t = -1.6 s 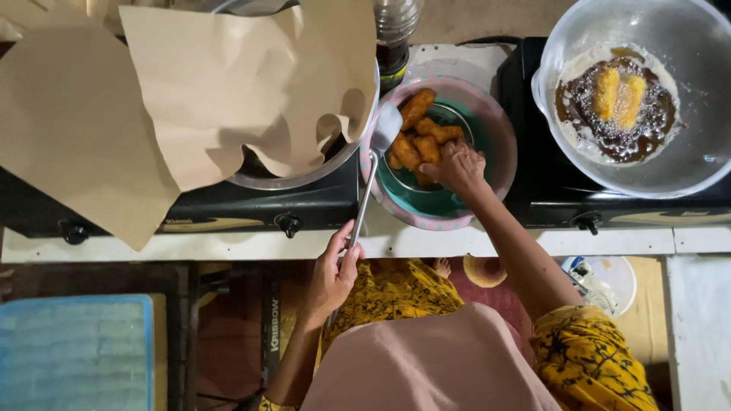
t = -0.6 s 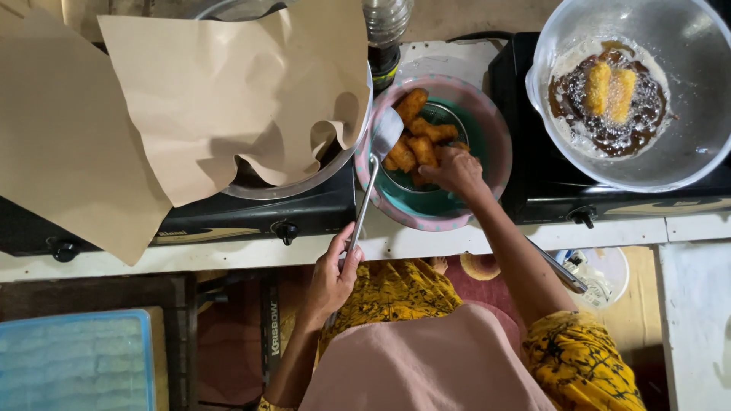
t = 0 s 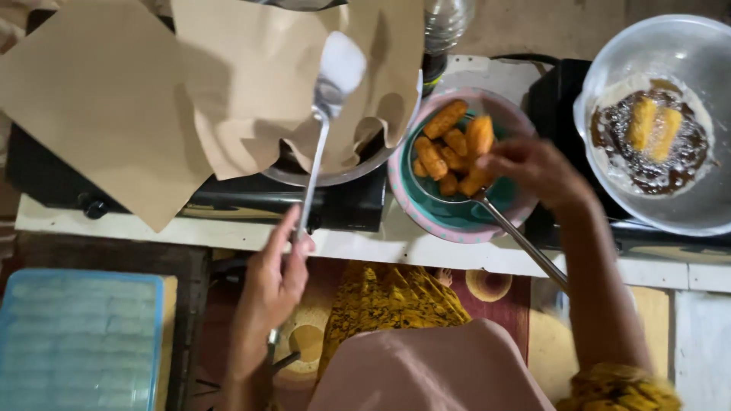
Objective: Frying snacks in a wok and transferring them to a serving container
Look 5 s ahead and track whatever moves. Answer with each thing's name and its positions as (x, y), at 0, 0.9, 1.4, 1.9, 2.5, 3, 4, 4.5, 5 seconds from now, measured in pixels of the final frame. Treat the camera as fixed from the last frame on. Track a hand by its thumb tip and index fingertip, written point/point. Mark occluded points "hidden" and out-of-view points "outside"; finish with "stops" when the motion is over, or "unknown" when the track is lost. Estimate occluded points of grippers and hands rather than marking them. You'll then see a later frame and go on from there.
metal spatula: (314, 171) (226, 184) (251, 168) (261, 140) (284, 151) (255, 174) (263, 175) (218, 200) (214, 204)
fried breaded roll: (480, 139) (313, 65) (308, 70) stops
fried breaded roll: (445, 119) (445, 119) (445, 119) (445, 119) (445, 119) (435, 129) (479, 81) (304, 83) (299, 92)
left hand: (299, 246)/(294, 208) (236, 266)/(223, 231) (252, 229)/(247, 198) (264, 198)/(253, 166) (279, 229)/(271, 192) (266, 250)/(251, 214) (270, 250)/(260, 214) (239, 272)/(223, 239) (240, 274)/(221, 244)
right hand: (483, 165)/(482, 164) (321, 82)/(337, 67) (321, 81)/(332, 72) (365, 93)/(358, 84) (464, 115)/(454, 105) (442, 112)/(445, 113) (482, 100)/(495, 71) (315, 103)/(326, 79) (306, 109)/(319, 80)

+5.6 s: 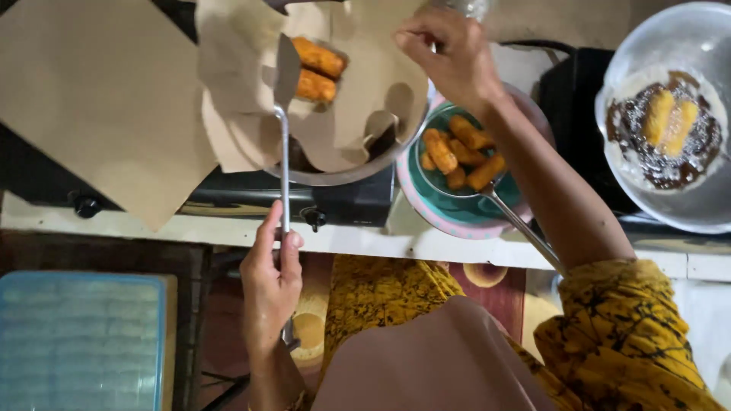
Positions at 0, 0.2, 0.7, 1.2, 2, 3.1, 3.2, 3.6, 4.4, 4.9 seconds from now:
metal spatula: (284, 171) (282, 165) (292, 166) (281, 173) (241, 161) (263, 162) (260, 163) (290, 162) (290, 185) (286, 182)
fried breaded roll: (440, 151) (440, 151) (433, 143) (434, 139) (324, 96) (303, 115) stops
left hand: (292, 241)/(277, 206) (292, 238)/(277, 205) (304, 248)/(288, 208) (296, 249)/(278, 214) (265, 243)/(244, 205) (281, 233)/(258, 201) (278, 234)/(260, 200) (304, 235)/(286, 202) (305, 255)/(285, 221) (301, 254)/(281, 220)
right hand: (402, 33)/(402, 43) (451, 94)/(456, 99) (422, 156)/(449, 136) (430, 153)/(454, 133) (318, 111)/(328, 84) (350, 65)/(351, 59) (401, 52)/(406, 54) (458, 123)/(480, 125) (455, 138)/(479, 115) (451, 130)/(469, 128)

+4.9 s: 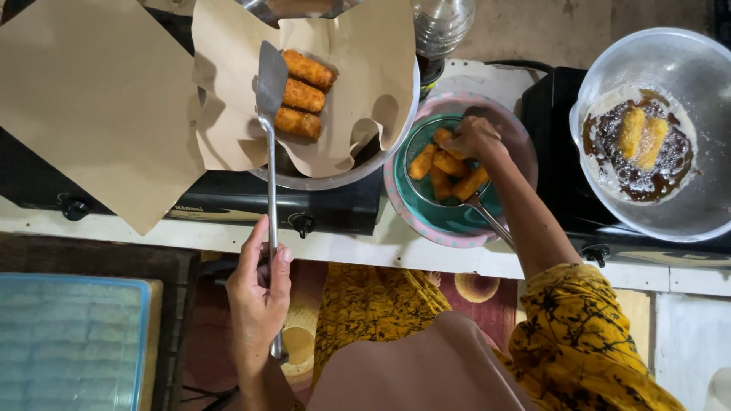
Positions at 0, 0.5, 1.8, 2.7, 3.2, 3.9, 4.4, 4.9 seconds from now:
metal spatula: (272, 183) (259, 192) (236, 189) (272, 161) (286, 165) (283, 162) (263, 162) (219, 181)
fried breaded roll: (448, 142) (450, 137) (317, 43) (314, 50) stops
fried breaded roll: (450, 164) (450, 164) (450, 164) (450, 164) (440, 161) (456, 134) (380, 35) (335, 92)
left hand: (285, 254)/(266, 220) (274, 261)/(254, 227) (257, 257)/(236, 226) (284, 228)/(269, 199) (294, 239)/(278, 209) (291, 232)/(275, 202) (278, 235)/(259, 201) (246, 253)/(221, 224)
right hand: (438, 142)/(456, 140) (444, 140)/(456, 146) (321, 54)/(330, 37) (468, 99)/(465, 105) (440, 183)/(442, 158) (450, 148)/(453, 135) (388, 58)/(382, 13) (340, 77)/(340, 85)

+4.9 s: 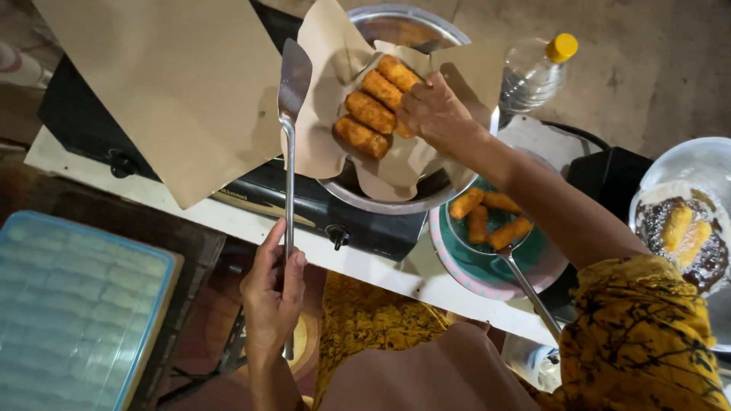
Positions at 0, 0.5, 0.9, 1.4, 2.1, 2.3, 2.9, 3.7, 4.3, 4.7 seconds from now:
metal spatula: (290, 183) (319, 171) (346, 169) (336, 189) (374, 238) (381, 230) (326, 207) (290, 208) (331, 196) (338, 197)
fried breaded roll: (466, 202) (466, 202) (466, 202) (452, 211) (459, 200) (474, 182) (468, 100) (389, 160) (403, 163) (403, 163)
fried breaded roll: (501, 202) (501, 202) (501, 202) (501, 202) (501, 202) (501, 202) (501, 202) (501, 202) (501, 202) (485, 199)
left hand: (298, 258)/(280, 225) (317, 247)/(306, 213) (338, 247)/(328, 211) (333, 267)/(323, 231) (340, 310)/(353, 258) (342, 304)/(356, 254) (293, 311)/(297, 252) (264, 310)/(261, 258) (304, 271)/(306, 230) (310, 287)/(308, 248)
right hand: (412, 105)/(410, 113) (422, 105)/(425, 93) (519, 159)/(519, 158) (455, 223)/(443, 195) (458, 210)/(452, 190) (472, 191)/(481, 170) (459, 117)/(464, 89) (406, 159)/(403, 153) (507, 177)/(510, 170) (488, 185)/(489, 187)

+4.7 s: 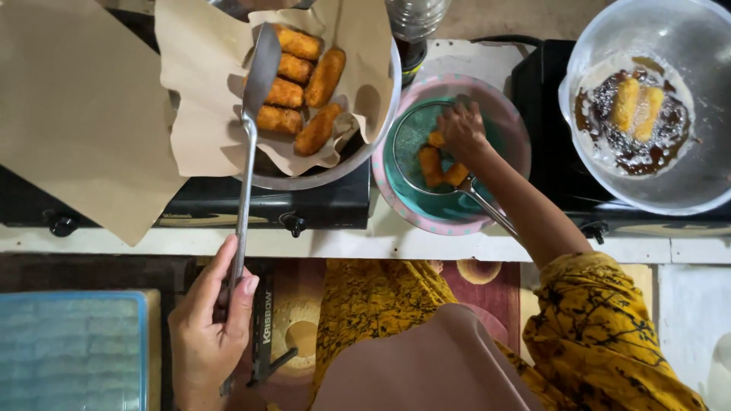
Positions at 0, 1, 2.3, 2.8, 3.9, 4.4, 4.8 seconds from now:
metal spatula: (246, 185) (231, 182) (169, 202) (213, 162) (233, 181) (218, 177) (195, 205)
fried breaded roll: (441, 138) (456, 99) (231, 93) (231, 82) stops
fried breaded roll: (457, 174) (457, 174) (457, 174) (457, 174) (462, 169) (413, 67) (281, 40)
left hand: (248, 280)/(231, 243) (239, 272)/(220, 234) (204, 293)/(172, 260) (233, 254)/(210, 220) (251, 272)/(230, 235) (238, 259)/(213, 221) (227, 284)/(199, 251)
right hand: (440, 123)/(443, 125) (457, 107)/(465, 92) (224, 62)/(224, 75) (342, 42)/(330, 26) (466, 164)/(462, 159) (416, 85)/(417, 57) (306, 40)/(275, 12)

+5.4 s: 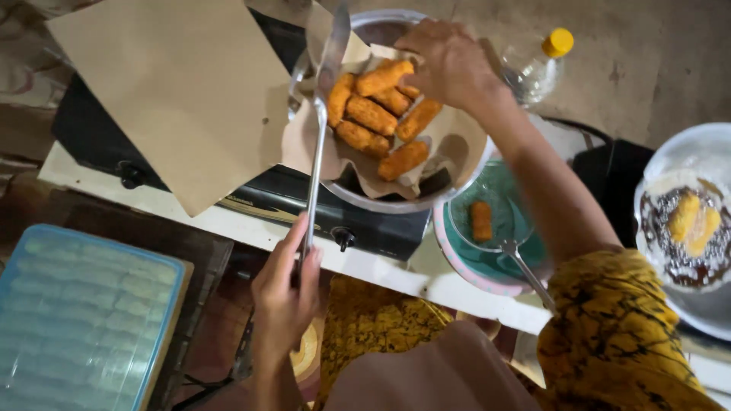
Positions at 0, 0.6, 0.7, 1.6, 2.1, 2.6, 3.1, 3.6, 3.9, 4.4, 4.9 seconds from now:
metal spatula: (316, 171) (358, 173) (365, 178) (349, 185) (315, 176) (271, 191) (315, 180) (333, 194) (350, 192) (561, 287) (644, 257)
fried breaded roll: (481, 220) (481, 220) (485, 219) (500, 212) (440, 117) (358, 148) (359, 158) stops
left hand: (316, 255)/(305, 218) (346, 249)/(341, 214) (350, 253)/(345, 218) (338, 262)/(331, 224) (314, 256)/(303, 218) (281, 270)/(264, 236) (316, 259)/(302, 220) (330, 251)/(322, 214) (346, 248)/(339, 218) (530, 325)/(536, 296) (633, 271)/(643, 250)
right hand: (401, 81)/(398, 45) (472, 208)/(504, 205) (466, 218)/(495, 214) (498, 211)/(499, 221) (442, 122)/(466, 131) (363, 154)/(372, 137) (365, 167)/(390, 165) (406, 131)/(405, 105) (416, 139)/(421, 151) outside/(697, 399) outside

